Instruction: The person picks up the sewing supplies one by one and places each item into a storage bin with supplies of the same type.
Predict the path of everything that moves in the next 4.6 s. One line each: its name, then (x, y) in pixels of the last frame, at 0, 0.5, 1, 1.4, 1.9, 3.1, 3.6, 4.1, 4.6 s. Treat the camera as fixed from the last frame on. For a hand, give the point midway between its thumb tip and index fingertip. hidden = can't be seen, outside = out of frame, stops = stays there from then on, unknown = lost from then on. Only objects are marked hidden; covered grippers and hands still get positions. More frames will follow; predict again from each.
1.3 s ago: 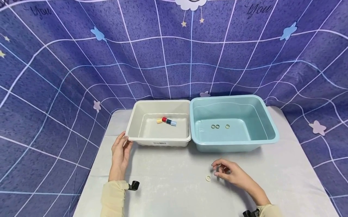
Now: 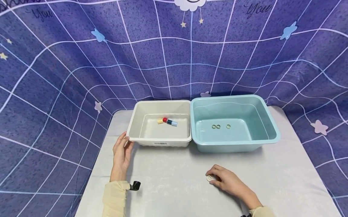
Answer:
gold metal thimble ring: (209, 178) (213, 174) (225, 161) (232, 148) (234, 134) (226, 117) (224, 118) (222, 124) hidden
right hand: (204, 179) (208, 175) (220, 163) (228, 151) (230, 137) (222, 119) (220, 120) (219, 124) (219, 126)

